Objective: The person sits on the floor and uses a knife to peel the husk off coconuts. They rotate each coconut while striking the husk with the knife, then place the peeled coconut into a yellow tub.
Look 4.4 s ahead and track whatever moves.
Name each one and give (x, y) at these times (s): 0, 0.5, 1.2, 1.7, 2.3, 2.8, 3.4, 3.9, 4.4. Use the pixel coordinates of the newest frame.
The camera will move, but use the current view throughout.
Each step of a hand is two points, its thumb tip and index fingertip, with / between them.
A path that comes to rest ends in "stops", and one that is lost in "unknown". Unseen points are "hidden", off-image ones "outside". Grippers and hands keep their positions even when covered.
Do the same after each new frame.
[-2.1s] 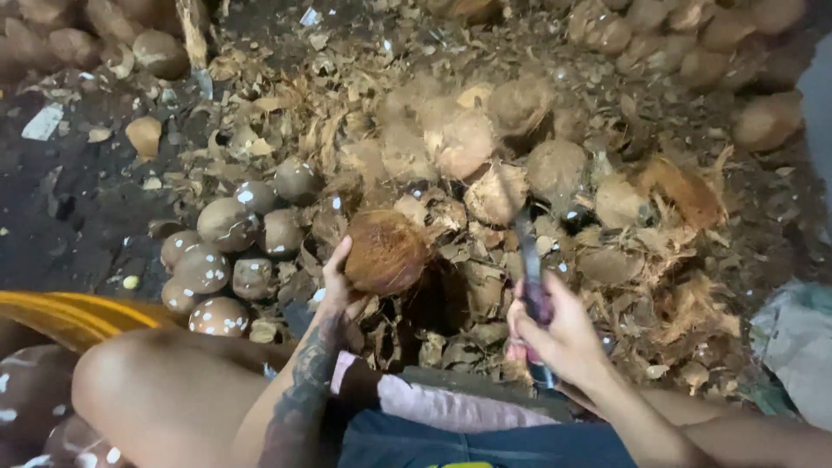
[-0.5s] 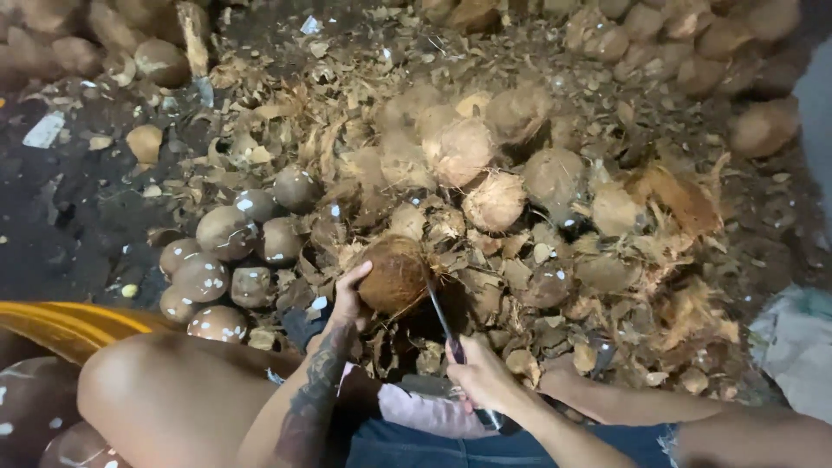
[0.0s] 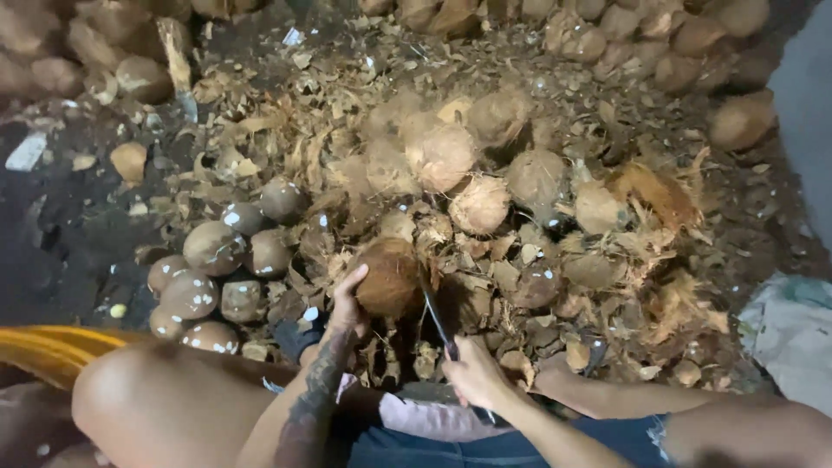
brown coconut: (387, 277) (385, 262) (379, 287) (374, 267) (374, 259) (365, 263) (371, 260) (382, 265) (380, 261)
large curved knife: (445, 335) (479, 300) (558, 268) (469, 308) (492, 286) (457, 330) (458, 329) (432, 327) (438, 310)
left hand: (361, 266)/(375, 254) (348, 255)/(369, 248) (332, 264)/(368, 264) (318, 256)/(364, 250) (319, 258)/(356, 253) (310, 248)/(350, 238) (316, 253)/(359, 237) (369, 270)/(346, 246) (367, 268)/(340, 248)
right hand: (447, 364)/(446, 361) (444, 379)/(448, 374) (475, 349)/(489, 354) (458, 355)/(463, 360) (471, 334)/(476, 342) (450, 359)/(452, 360) (454, 361)/(455, 361) (439, 361)/(440, 330) (446, 349)/(439, 343)

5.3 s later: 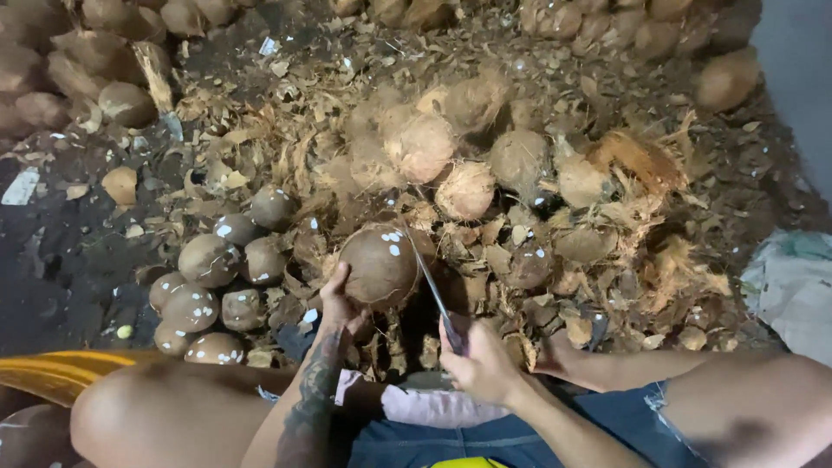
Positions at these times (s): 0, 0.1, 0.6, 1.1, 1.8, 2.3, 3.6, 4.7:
brown coconut: (380, 266) (380, 269) (355, 249) (370, 256) (362, 248) (372, 273) (366, 258) (355, 258)
large curved knife: (438, 302) (445, 283) (448, 303) (460, 335) (462, 332) (440, 325) (434, 323) (575, 294)
left hand: (346, 264)/(365, 252) (350, 266)/(367, 255) (304, 258)/(344, 240) (340, 258)/(356, 242) (323, 256)/(360, 237) (346, 264)/(364, 252) (341, 252)/(341, 246) (331, 250)/(340, 244)
right hand: (443, 355)/(452, 358) (445, 358)/(454, 362) (452, 351)/(459, 324) (447, 355)/(447, 353) (455, 352)/(453, 348) (448, 352)/(448, 352) (438, 350)/(441, 346) (449, 326)/(454, 328)

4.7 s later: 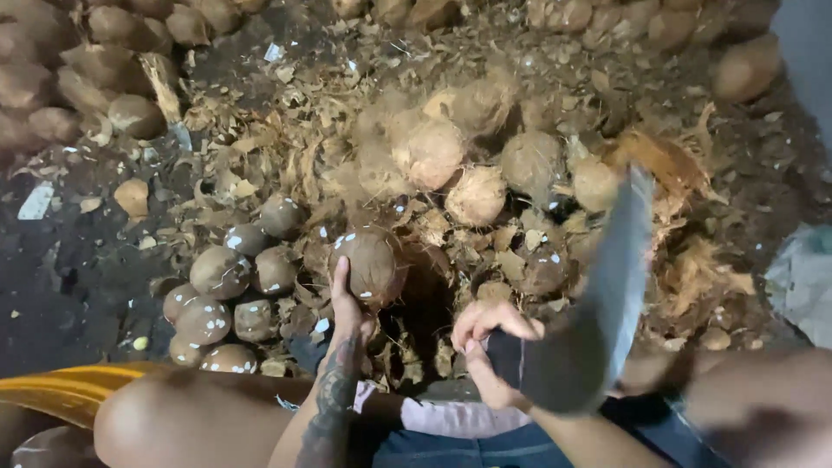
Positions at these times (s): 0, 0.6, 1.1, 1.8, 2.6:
brown coconut: (367, 266) (374, 266) (369, 264) (387, 274) (381, 269)
large curved knife: (595, 306) (572, 298) (473, 294) (439, 313) (445, 315)
left hand: (342, 259)/(351, 253) (349, 261)/(345, 259) (340, 260)/(354, 249) (361, 262)/(375, 253) (363, 263)/(354, 251)
right hand: (465, 339)/(470, 342) (461, 348)/(463, 352) (459, 349)/(462, 357) (465, 366)/(460, 359) (463, 367)/(459, 365)

